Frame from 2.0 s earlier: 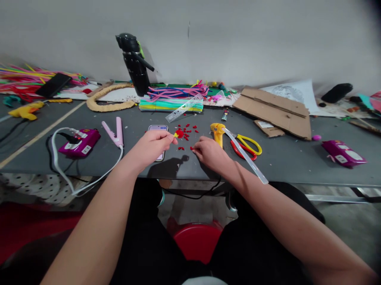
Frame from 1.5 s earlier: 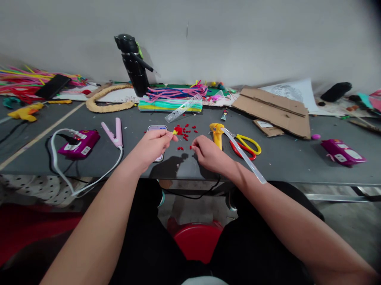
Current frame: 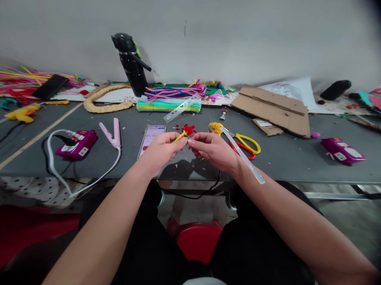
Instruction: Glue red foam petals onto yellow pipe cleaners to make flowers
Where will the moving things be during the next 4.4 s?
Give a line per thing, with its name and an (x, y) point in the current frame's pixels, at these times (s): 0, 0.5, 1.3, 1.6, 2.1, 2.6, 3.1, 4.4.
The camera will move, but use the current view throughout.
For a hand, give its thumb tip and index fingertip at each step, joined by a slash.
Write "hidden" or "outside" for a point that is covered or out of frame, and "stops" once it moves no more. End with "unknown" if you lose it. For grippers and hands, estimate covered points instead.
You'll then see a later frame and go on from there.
yellow pipe cleaner flower with red petals: (185, 133) (187, 133) (184, 139) stops
left hand: (181, 142)/(174, 148) (184, 143)/(175, 150) (172, 143)/(171, 153) (172, 145)/(172, 154) (174, 146)/(173, 154) stops
right hand: (179, 144)/(182, 148) (181, 144)/(185, 149) (185, 137)/(184, 141) (183, 139)/(184, 143) (183, 139)/(184, 143) (182, 139)/(185, 141) (182, 140)/(184, 142) (185, 140)/(182, 141)

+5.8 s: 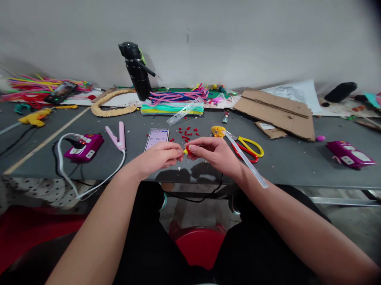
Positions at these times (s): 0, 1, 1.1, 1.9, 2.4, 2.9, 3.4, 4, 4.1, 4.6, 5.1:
yellow pipe cleaner flower with red petals: (186, 151) (188, 155) (187, 154) (187, 149) (186, 148) (186, 152) (188, 153) (176, 144) (176, 141) (187, 145) (188, 147)
left hand: (176, 155)/(172, 164) (177, 158)/(171, 170) (176, 158)/(170, 169) (176, 155)/(173, 163) (176, 156)/(175, 161) (179, 160)/(176, 165) (180, 161)/(176, 167) (167, 151)/(165, 154) (165, 149)/(164, 149) (171, 152)/(175, 151) (177, 153)/(175, 157)
right hand: (180, 153)/(176, 151) (182, 149)/(181, 148) (182, 149)/(180, 148) (186, 151)/(177, 145) (182, 160)/(178, 145) (182, 156)/(179, 156) (187, 148)/(186, 154) (186, 145)/(198, 160) (182, 156)/(188, 162) (180, 156)/(177, 143) (182, 158)/(177, 142)

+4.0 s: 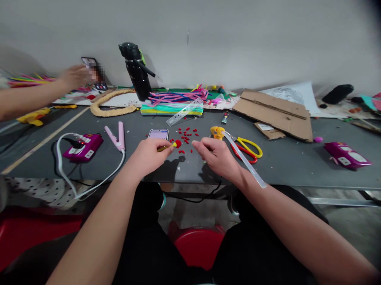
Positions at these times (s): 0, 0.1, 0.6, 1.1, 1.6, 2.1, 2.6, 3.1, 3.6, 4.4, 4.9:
yellow pipe cleaner flower with red petals: (176, 144) (175, 142) (186, 146) (187, 148) (186, 148) (186, 149) (186, 150) (186, 151) (187, 150) (187, 148) (179, 141)
left hand: (166, 152)/(164, 154) (164, 149)/(163, 149) (170, 153)/(174, 151) (176, 154)/(175, 157) (175, 154)/(174, 157) (176, 155)/(175, 156) (175, 155)/(176, 157) (174, 155)/(175, 158) (175, 155)/(177, 158) (175, 154)/(175, 158) (167, 148)/(163, 155)
right hand: (185, 146)/(197, 160) (181, 156)/(187, 162) (179, 157)/(177, 143) (181, 158)/(176, 143) (178, 158)/(176, 145) (179, 156)/(177, 148) (180, 151)/(177, 151) (178, 152)/(175, 148) (179, 152)/(177, 151) (178, 159)/(175, 143) (180, 155)/(182, 147)

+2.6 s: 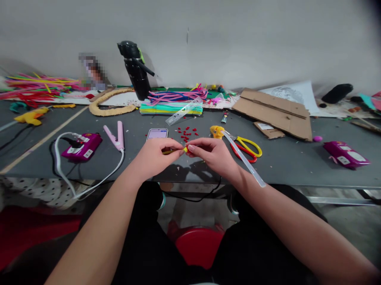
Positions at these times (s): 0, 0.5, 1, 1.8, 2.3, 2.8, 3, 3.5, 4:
yellow pipe cleaner flower with red petals: (186, 150) (185, 150) (187, 149) (187, 148) (178, 141) (179, 140) (180, 141) (184, 144) (186, 150)
left hand: (174, 154)/(176, 156) (174, 155)/(175, 157) (174, 154)/(176, 157) (174, 154)/(175, 157) (167, 147)/(163, 155) (167, 145)/(165, 152) (166, 147)/(165, 154) (171, 147)/(168, 158) (175, 152)/(171, 162)
right hand: (180, 151)/(177, 150) (177, 152)/(174, 147) (178, 152)/(177, 151) (177, 159)/(174, 143) (179, 154)/(182, 147) (178, 154)/(178, 155) (179, 150)/(188, 160) (177, 156)/(177, 139) (179, 153)/(178, 150)

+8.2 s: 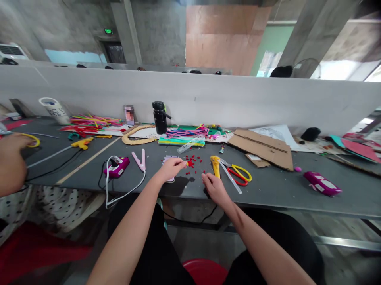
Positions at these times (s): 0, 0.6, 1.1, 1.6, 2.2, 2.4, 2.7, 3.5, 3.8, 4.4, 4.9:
yellow pipe cleaner flower with red petals: (188, 164) (187, 165) (186, 168) (191, 176) stops
left hand: (179, 166)/(176, 173) (177, 168)/(175, 173) (174, 170)/(173, 175) (178, 179)/(177, 182) (179, 180)/(179, 183) (180, 180)/(180, 183) (179, 179)/(179, 182) (179, 179)/(179, 181) (179, 176)/(176, 182) (179, 178)/(178, 180) (179, 178)/(179, 179)
right hand: (195, 178)/(197, 188) (194, 181)/(198, 191) (194, 182)/(197, 192) (181, 186)/(181, 174) (184, 181)/(183, 178) (184, 180)/(183, 178) (182, 183)/(183, 176) (183, 182)/(183, 177) (183, 184)/(183, 171) (184, 181)/(183, 176) (187, 174)/(183, 172)

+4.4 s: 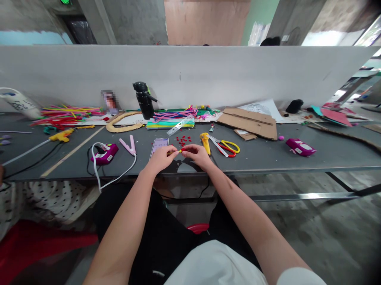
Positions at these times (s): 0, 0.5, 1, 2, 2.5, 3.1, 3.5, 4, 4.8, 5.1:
right hand: (174, 156)/(173, 153) (176, 149)/(173, 149) (174, 154)/(174, 153) (174, 155)/(174, 152) (173, 155)/(173, 152) (172, 158)/(173, 148) (174, 152)/(173, 153) (176, 148)/(177, 155) (179, 144)/(176, 146) (175, 150)/(174, 151)

